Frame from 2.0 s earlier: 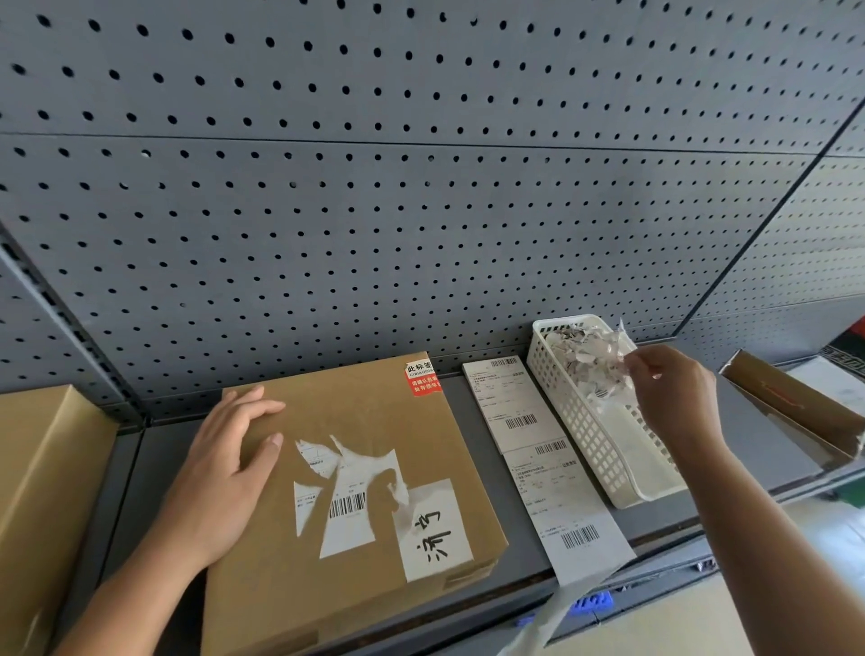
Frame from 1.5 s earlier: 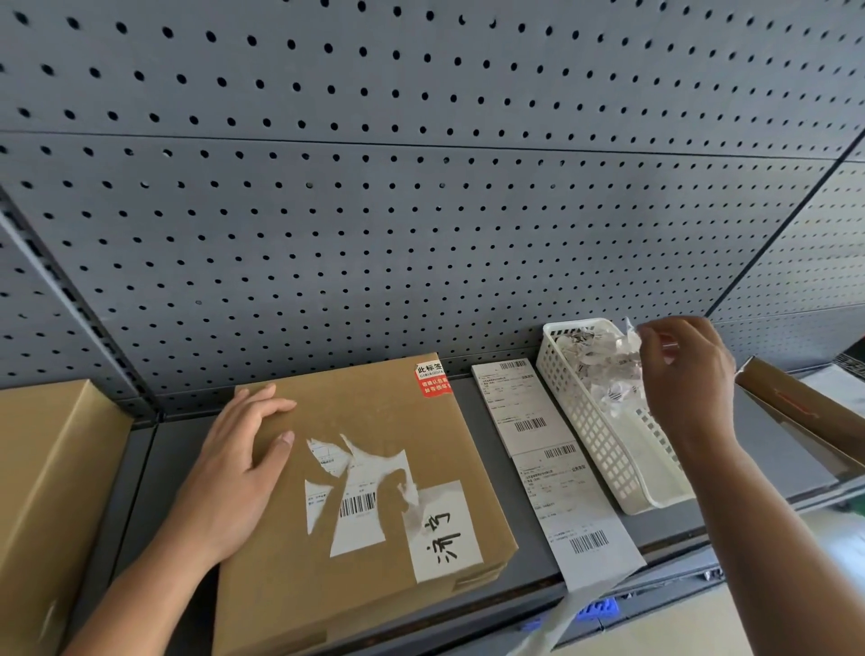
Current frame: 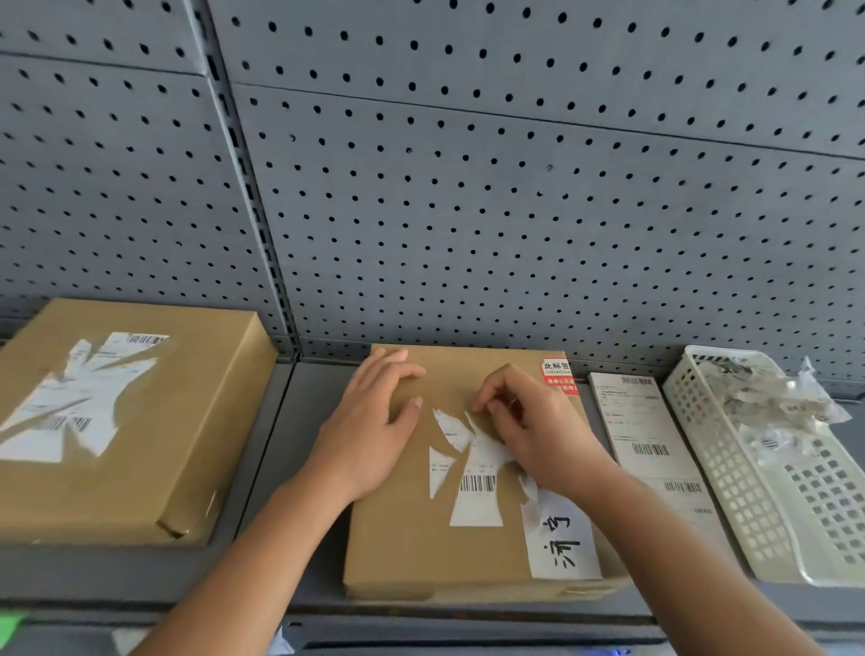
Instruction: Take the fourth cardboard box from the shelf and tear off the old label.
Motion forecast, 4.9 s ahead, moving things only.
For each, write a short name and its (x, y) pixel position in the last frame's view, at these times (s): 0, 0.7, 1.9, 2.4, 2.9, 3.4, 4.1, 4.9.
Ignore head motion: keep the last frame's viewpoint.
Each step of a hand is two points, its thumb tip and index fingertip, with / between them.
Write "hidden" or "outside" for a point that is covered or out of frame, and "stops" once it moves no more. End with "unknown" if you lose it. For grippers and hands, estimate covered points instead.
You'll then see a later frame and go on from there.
thin white label strip: (489, 440) (478, 433) (480, 434) (475, 435) (499, 436) (490, 444) (523, 453) (533, 446)
right hand: (497, 404)/(483, 404) (491, 404)/(473, 411) (495, 402)/(478, 407) (477, 423)/(465, 410) (505, 415)/(497, 420) (490, 430)/(482, 432) (550, 430)/(541, 435) (530, 452)/(518, 412)

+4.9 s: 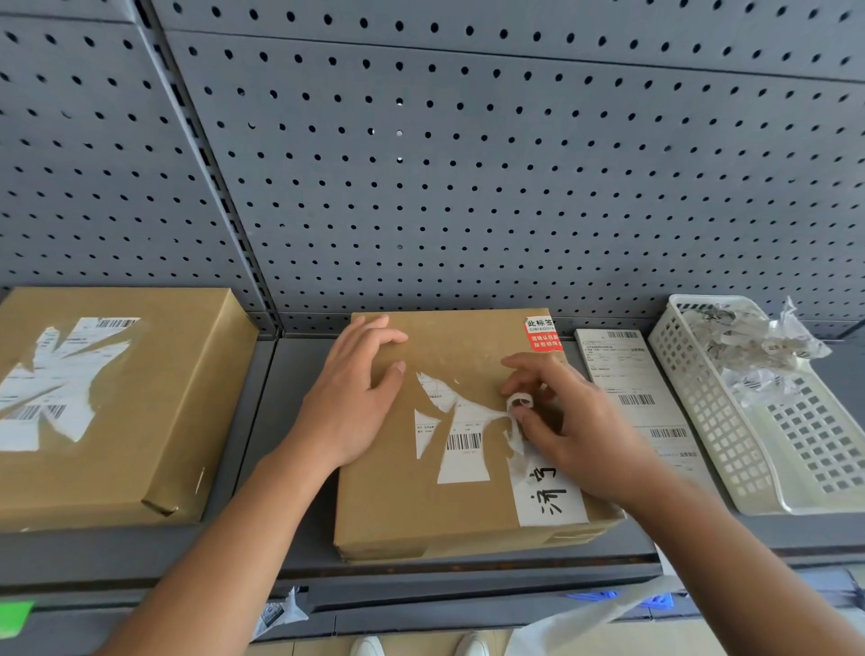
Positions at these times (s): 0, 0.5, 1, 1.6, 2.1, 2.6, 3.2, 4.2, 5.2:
thin white label strip: (519, 402) (523, 411) (521, 415) (523, 421) (523, 415) (509, 404) (527, 403) (580, 367) (603, 381)
right hand: (515, 407)/(501, 369) (526, 409)/(514, 400) (531, 410)/(519, 383) (505, 429)/(497, 409) (516, 417)/(504, 417) (500, 409)/(491, 410) (490, 421)/(493, 407) (565, 376)/(553, 365) (590, 360)/(594, 362)

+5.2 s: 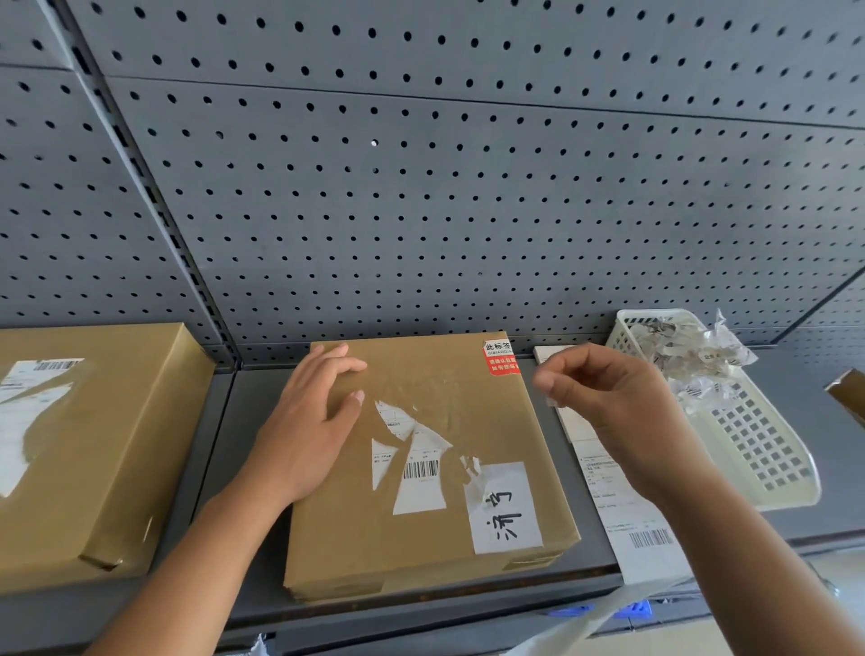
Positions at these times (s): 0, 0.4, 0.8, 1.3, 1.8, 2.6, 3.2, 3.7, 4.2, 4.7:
label piece with barcode: (422, 471) (422, 471) (422, 471) (422, 471) (422, 471) (422, 471) (422, 471) (420, 469) (415, 463) (455, 434)
right hand: (538, 380)/(543, 381) (653, 365)/(649, 355) (745, 345)/(742, 339) (730, 363)/(718, 366) (761, 345)/(744, 326) (498, 367)/(484, 364) (431, 448)/(428, 426) (434, 425)/(421, 422) (426, 443)/(414, 435) (461, 409)/(439, 412)

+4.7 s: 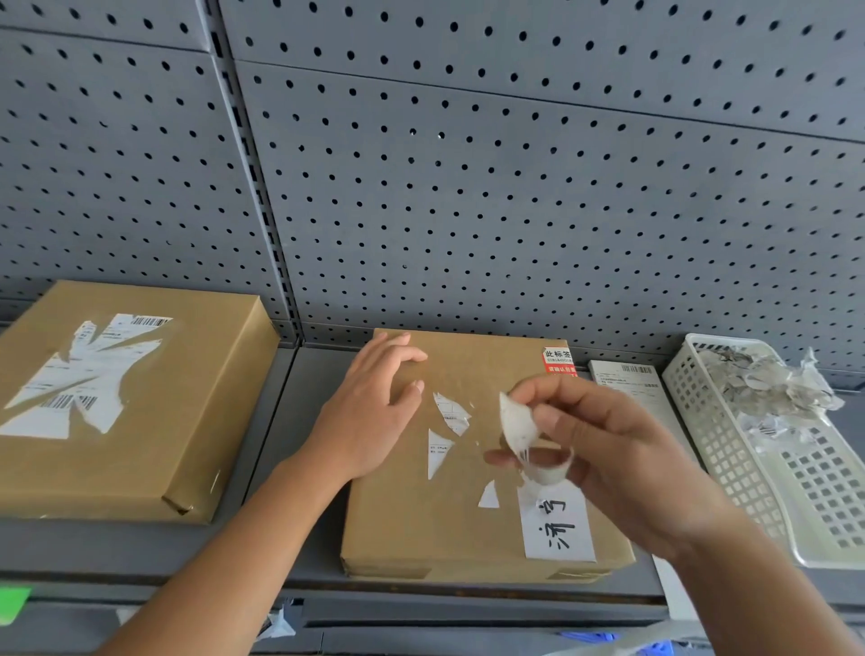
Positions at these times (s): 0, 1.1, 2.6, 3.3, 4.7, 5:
label piece with barcode: (524, 437) (547, 422) (587, 378) (740, 365) (815, 383) (716, 366)
right hand: (531, 412)/(510, 412) (535, 394)/(530, 396) (591, 369)/(581, 369) (746, 383)/(741, 376) (795, 360)/(786, 351) (697, 349)/(688, 339)

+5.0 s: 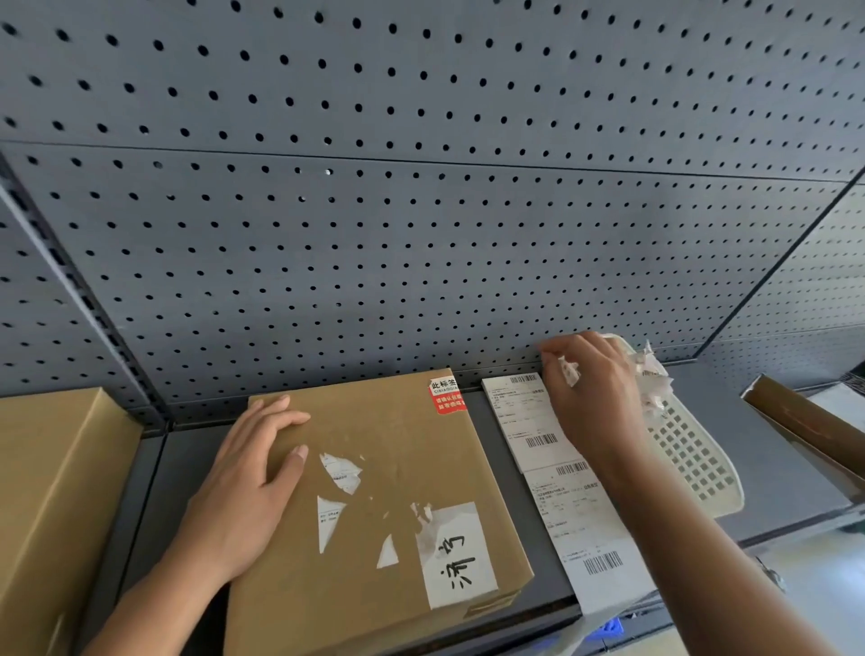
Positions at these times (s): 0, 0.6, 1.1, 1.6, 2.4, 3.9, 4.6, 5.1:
small triangular label scrap: (388, 553) (388, 553) (388, 553) (388, 553) (385, 561) (536, 402) (664, 369) (653, 373)
right hand: (553, 358)/(544, 351) (406, 482)/(386, 486) (407, 525)/(387, 535) (409, 523)/(388, 536) (408, 541)/(386, 554) (547, 404)/(537, 396) (680, 366)/(674, 352) (664, 381)/(656, 374)

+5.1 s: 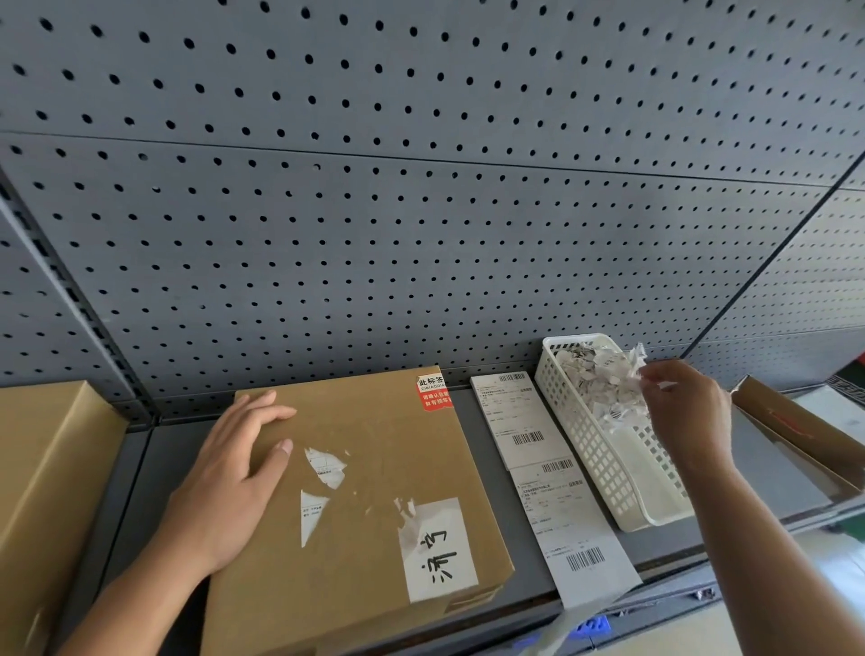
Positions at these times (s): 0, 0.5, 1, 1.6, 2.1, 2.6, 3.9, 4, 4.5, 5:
right hand: (649, 379)/(641, 373) (670, 381)/(655, 364) (602, 357)/(584, 341) (428, 390)/(409, 389) (330, 449)/(312, 447) (351, 476)/(331, 473) (325, 491)/(323, 480) (328, 472)/(330, 472) (340, 439)/(342, 448) (305, 472)/(317, 446)

